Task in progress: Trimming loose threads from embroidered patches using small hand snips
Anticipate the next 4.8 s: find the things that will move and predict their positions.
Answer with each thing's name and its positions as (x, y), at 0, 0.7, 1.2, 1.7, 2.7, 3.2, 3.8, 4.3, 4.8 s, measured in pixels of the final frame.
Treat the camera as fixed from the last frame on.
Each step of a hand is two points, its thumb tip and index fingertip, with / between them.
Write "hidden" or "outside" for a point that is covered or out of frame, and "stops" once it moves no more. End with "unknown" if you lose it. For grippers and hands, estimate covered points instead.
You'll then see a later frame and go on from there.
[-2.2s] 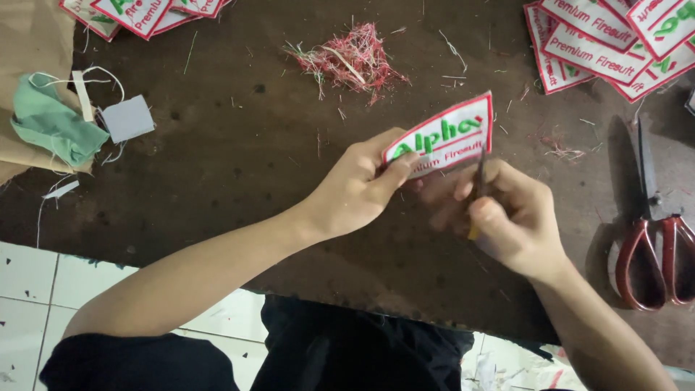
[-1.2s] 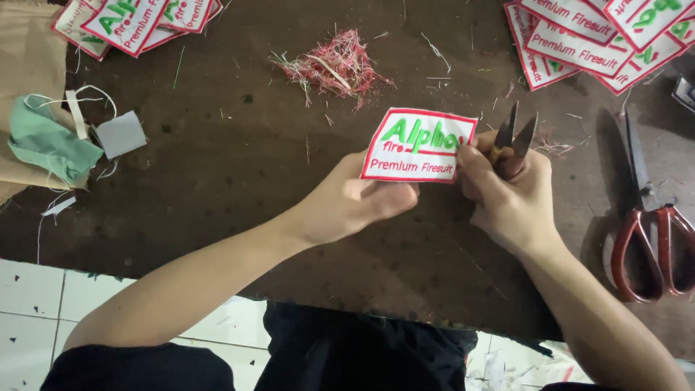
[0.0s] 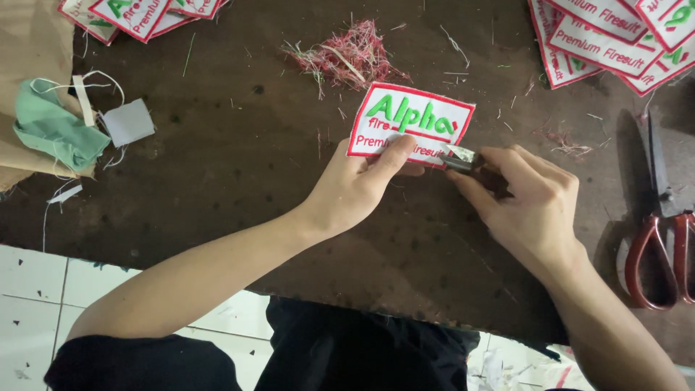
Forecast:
white embroidered patch with red border: (410, 126) (407, 120) (409, 123) (405, 117) (402, 118) (405, 123) (389, 110) (398, 123) (403, 121)
small yellow-handled thread snips: (476, 165) (484, 162) (482, 164) (482, 164) (480, 166) (503, 168) (522, 155) (468, 178) (462, 192)
left hand: (413, 143)/(432, 135) (420, 155)/(431, 158) (420, 155)/(431, 164) (416, 150)/(426, 156) (422, 165)/(429, 168) (427, 170)/(434, 168) (410, 132)/(425, 134) (411, 145)/(423, 126) (418, 147)/(429, 130)
right hand: (454, 172)/(475, 162) (461, 166)/(484, 161) (457, 172)/(481, 168) (458, 170)/(480, 160) (456, 176)/(477, 166) (458, 175)/(471, 169) (497, 151)/(491, 161) (450, 186)/(469, 173) (444, 189)/(464, 191)

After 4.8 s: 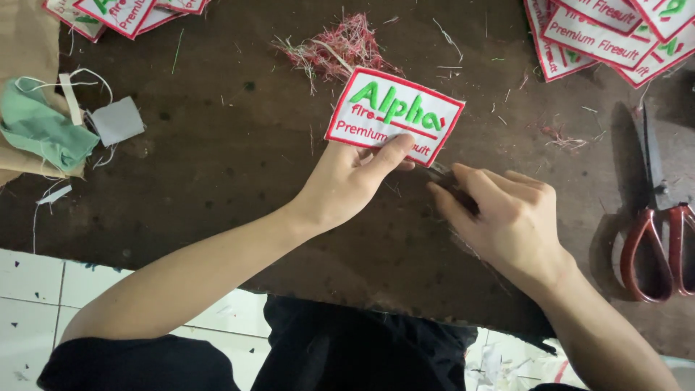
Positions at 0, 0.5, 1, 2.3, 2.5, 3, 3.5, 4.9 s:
white embroidered patch with red border: (395, 116) (408, 126) (382, 104) (410, 139) (407, 135) (417, 148) (414, 144) (422, 152)
small yellow-handled thread snips: (456, 187) (490, 172) (528, 141) (456, 182) (459, 182) (493, 163) (518, 166) (487, 161)
left hand: (410, 142)/(421, 125) (416, 150)/(436, 135) (398, 126)/(417, 117) (414, 154)/(432, 140) (412, 149)/(429, 139) (427, 164)/(450, 153) (421, 166)/(428, 172) (410, 149)/(431, 165)
right hand: (438, 185)/(458, 186) (443, 175)/(450, 161) (500, 136)/(494, 142) (438, 174)/(467, 181) (440, 171)/(468, 182) (456, 160)/(477, 175) (510, 145)/(463, 125) (467, 166)/(494, 147)

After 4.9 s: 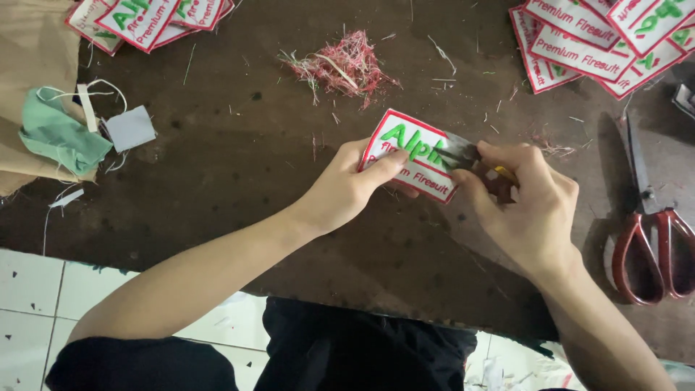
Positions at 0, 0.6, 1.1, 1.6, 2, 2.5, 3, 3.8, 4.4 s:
white embroidered patch with red border: (418, 155) (427, 173) (438, 155) (425, 139) (438, 150) (411, 124) (411, 119) (411, 116) (449, 125)
small yellow-handled thread snips: (480, 165) (486, 171) (510, 139) (489, 155) (453, 175) (481, 168) (461, 162) (480, 172) (537, 128)
left hand: (406, 152)/(427, 168) (417, 172)/(427, 178) (409, 147)/(422, 142) (410, 143)/(424, 147) (425, 180)/(443, 149) (396, 126)/(409, 143) (397, 123)/(414, 132) (392, 121)/(413, 133) (364, 105)/(411, 105)
right hand: (461, 170)/(486, 152) (456, 170)/(466, 161) (484, 139)/(478, 136) (464, 150)/(489, 125) (457, 169)/(450, 147) (453, 178)/(476, 152) (446, 175)/(476, 144) (465, 178)/(475, 148) (499, 129)/(512, 159)

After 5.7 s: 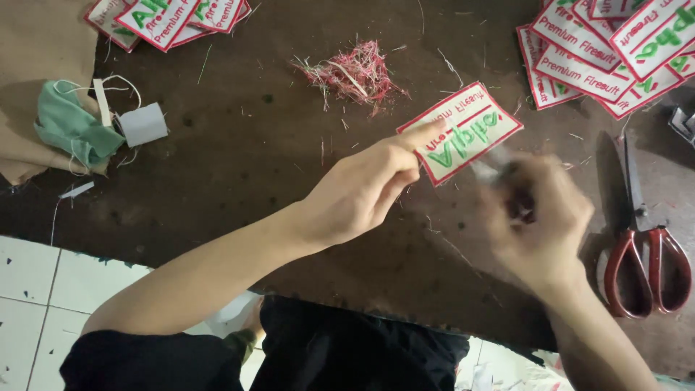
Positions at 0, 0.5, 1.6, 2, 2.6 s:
white embroidered patch with red border: (459, 133) (470, 139) (473, 146) (465, 129) (462, 157)
small yellow-handled thread snips: (505, 182) (463, 198) (451, 202) (544, 176) (543, 154)
left hand: (413, 174)/(408, 182) (430, 195)/(411, 198) (433, 202)/(416, 193) (403, 146)/(401, 158) (411, 153)/(441, 135)
right hand: (492, 186)/(512, 173) (446, 207)/(453, 205) (439, 204)/(464, 207) (498, 180)/(548, 156) (502, 154)/(502, 165)

